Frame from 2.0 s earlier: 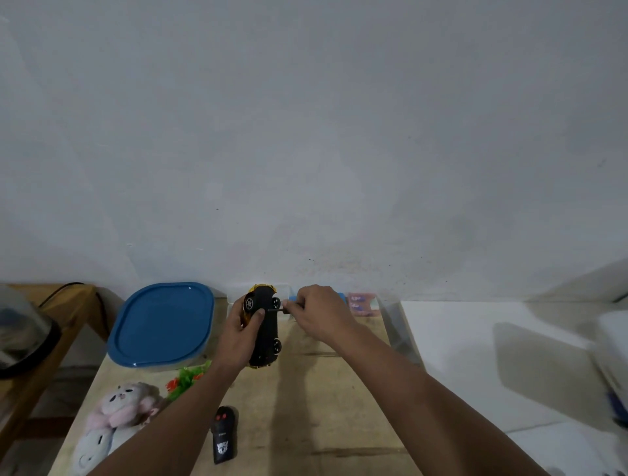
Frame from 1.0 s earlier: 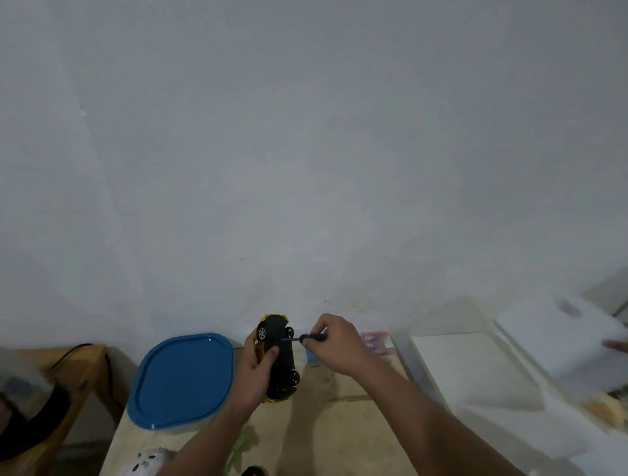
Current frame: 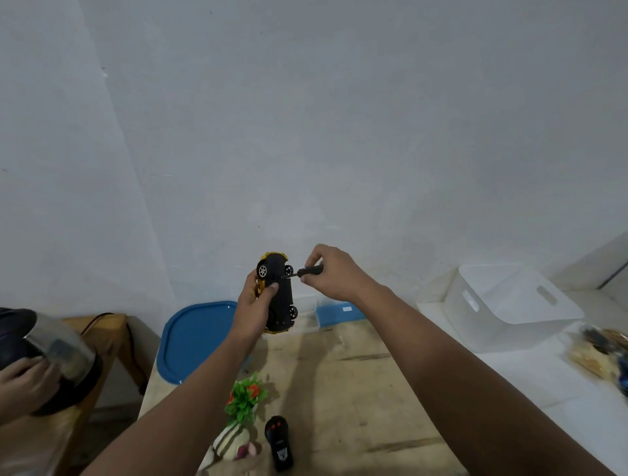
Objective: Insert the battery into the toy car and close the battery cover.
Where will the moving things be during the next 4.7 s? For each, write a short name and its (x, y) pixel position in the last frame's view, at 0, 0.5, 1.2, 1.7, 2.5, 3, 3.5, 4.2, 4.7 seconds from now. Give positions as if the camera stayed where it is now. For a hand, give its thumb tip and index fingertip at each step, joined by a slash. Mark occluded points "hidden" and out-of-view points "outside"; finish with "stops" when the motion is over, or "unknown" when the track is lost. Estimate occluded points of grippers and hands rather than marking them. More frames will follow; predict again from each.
gold toy car: (277, 292) (279, 291) (275, 294) (279, 305) (290, 313) (310, 322) (332, 327) (333, 340) (341, 365)
small black screwdriver: (307, 271) (311, 270) (306, 276) (311, 283) (315, 293) (336, 301) (356, 305) (365, 312) (371, 320)
left hand: (274, 284)/(271, 267) (276, 285)/(274, 267) (272, 289)/(273, 271) (278, 298)/(277, 280) (288, 306)/(286, 290) (309, 315)/(306, 299) (329, 324)/(326, 307) (335, 338)/(324, 319) (351, 371)/(326, 352)
right hand: (300, 275)/(310, 270) (303, 272)/(315, 271) (302, 278)/(312, 277) (304, 287)/(318, 288) (310, 288)/(323, 292) (334, 294)/(349, 302) (351, 296)/(366, 305) (361, 304)/(380, 314) (371, 313)/(386, 327)

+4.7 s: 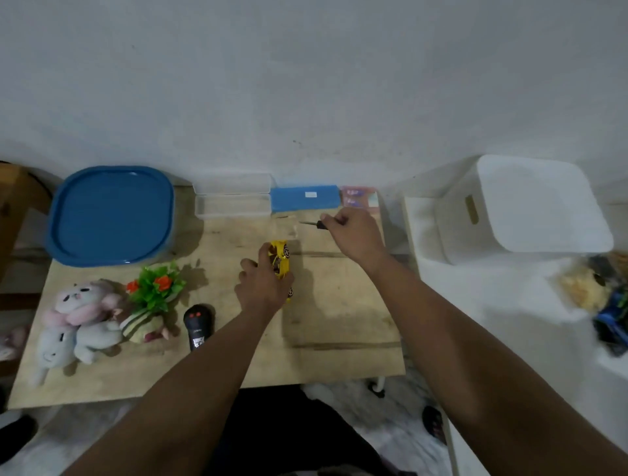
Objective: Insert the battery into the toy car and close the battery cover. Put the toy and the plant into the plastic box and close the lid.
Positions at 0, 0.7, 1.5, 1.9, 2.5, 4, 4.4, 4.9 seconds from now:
small black screwdriver: (320, 225) (294, 217) (233, 204) (237, 207) hidden hidden hidden hidden
left hand: (291, 274)/(267, 248) (265, 250)/(242, 233) (218, 209)/(196, 197) (220, 210)/(200, 200) (219, 214)/(198, 198) (230, 214)/(198, 191) (220, 213)/(204, 192) (71, 212)/(67, 196)
right hand: (324, 214)/(339, 235) (296, 215)/(301, 220) (239, 205)/(236, 201) (253, 195)/(256, 172) (255, 215)/(253, 210) (289, 207)/(288, 192) (275, 203)/(275, 190) (183, 234)/(160, 219)

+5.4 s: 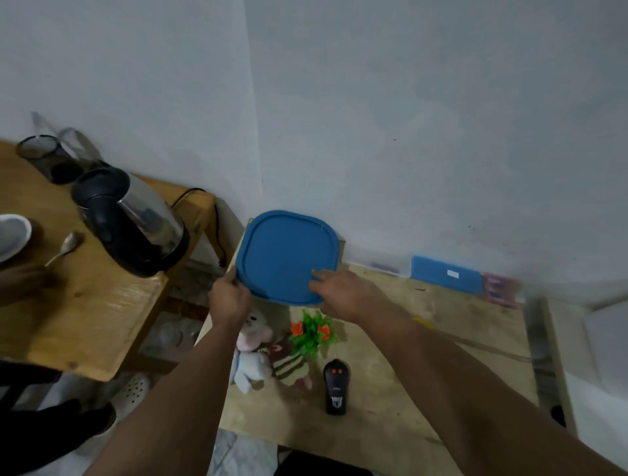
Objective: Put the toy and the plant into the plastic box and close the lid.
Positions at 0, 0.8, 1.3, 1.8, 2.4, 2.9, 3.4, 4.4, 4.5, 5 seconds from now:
blue square lid: (287, 257) (297, 234) (382, 283) (373, 285) stops
bunch of small plush toys: (263, 353) (263, 353) (263, 353) (263, 353) (254, 350) (256, 359) (252, 357) (275, 265) (273, 272) (273, 272)
left hand: (238, 281)/(239, 266) (245, 280)/(234, 271) (243, 286)/(235, 276) (245, 285)/(231, 281) (264, 358)/(240, 312) (259, 381)/(240, 334) (257, 378)/(239, 323) (272, 272)/(258, 248) (256, 275)/(245, 250) (247, 279)/(237, 264)
right hand: (326, 302)/(316, 288) (334, 262)/(336, 251) (418, 271)/(420, 251) (415, 264)/(426, 244) (279, 375)/(279, 354) (288, 376)/(282, 333) (264, 370)/(284, 316) (309, 254)/(313, 241) (320, 269)/(325, 264) (297, 362)/(303, 321)

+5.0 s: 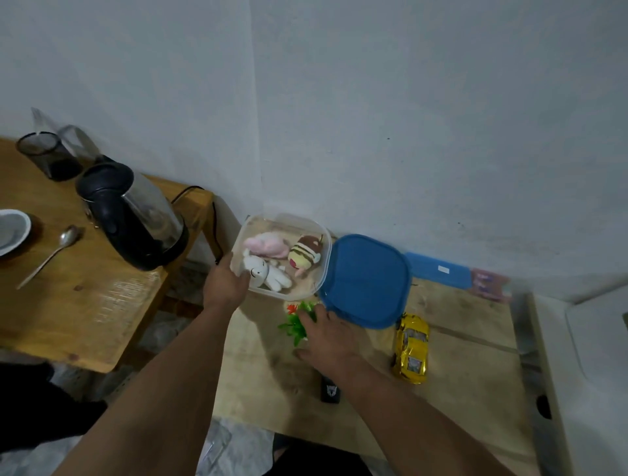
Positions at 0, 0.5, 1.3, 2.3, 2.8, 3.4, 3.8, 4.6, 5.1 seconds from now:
small potted artificial plant: (299, 321) (304, 329) (304, 260) (298, 282) stops
black remote control: (330, 387) (330, 387) (330, 387) (330, 387) (329, 359) (312, 245) (308, 226) (305, 220) (301, 226)
left hand: (247, 273)/(237, 259) (247, 280)/(231, 258) (244, 284)/(229, 262) (244, 284)/(236, 265) (244, 288)/(238, 269) (238, 265)/(219, 248) (260, 252)/(257, 252) (267, 233)/(260, 236) (264, 237)/(263, 235)
right hand: (295, 352)/(301, 313) (313, 347)/(305, 322) (301, 272)/(308, 258) (328, 282)/(336, 280) (319, 364)/(335, 339) (316, 255)/(313, 233) (313, 241)/(321, 231) (307, 233)/(316, 228) (317, 246)/(312, 226)

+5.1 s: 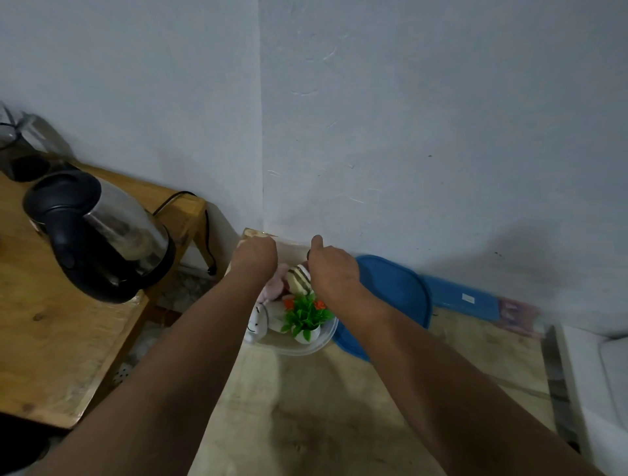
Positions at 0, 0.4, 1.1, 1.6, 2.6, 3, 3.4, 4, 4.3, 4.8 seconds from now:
blue square lid: (388, 300) (388, 300) (388, 300) (388, 300) (380, 308) (383, 307) (369, 287) (287, 284) (285, 290) (279, 290)
black remote control: (310, 256) hidden hidden hidden (325, 295) (325, 295) (325, 295) hidden hidden hidden
left hand: (264, 259)/(262, 256) (271, 258)/(265, 258) (277, 270)/(265, 265) (279, 269)/(268, 267) (226, 296)/(228, 280) (219, 292)/(219, 286) (218, 295)/(220, 286) (209, 293)/(218, 294) (219, 289)/(222, 291) (215, 292)/(218, 291)
right hand: (327, 274)/(322, 250) (324, 275)/(322, 252) (323, 273)/(320, 263) (324, 282)/(318, 276) (408, 314)/(428, 313) (423, 305)/(427, 305) (388, 257)/(385, 258) (281, 344)/(271, 325) (267, 352)/(257, 332) (252, 352)/(244, 334)

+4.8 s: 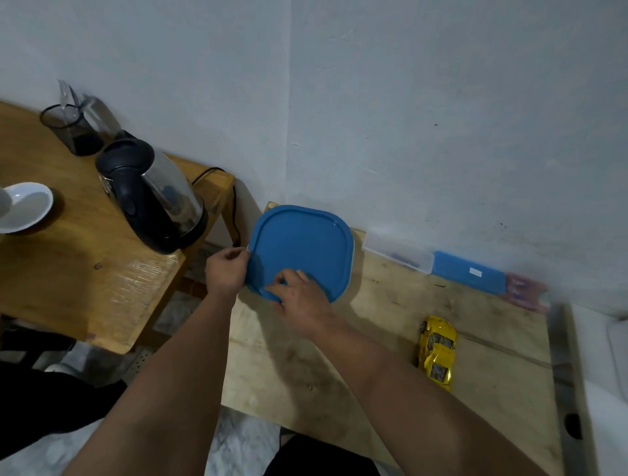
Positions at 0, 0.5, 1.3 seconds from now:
left hand: (245, 251)/(247, 250) (250, 246)/(249, 236) (266, 247)/(258, 220)
right hand: (276, 301)/(269, 286) (329, 272)/(340, 249) (314, 258)/(344, 228)

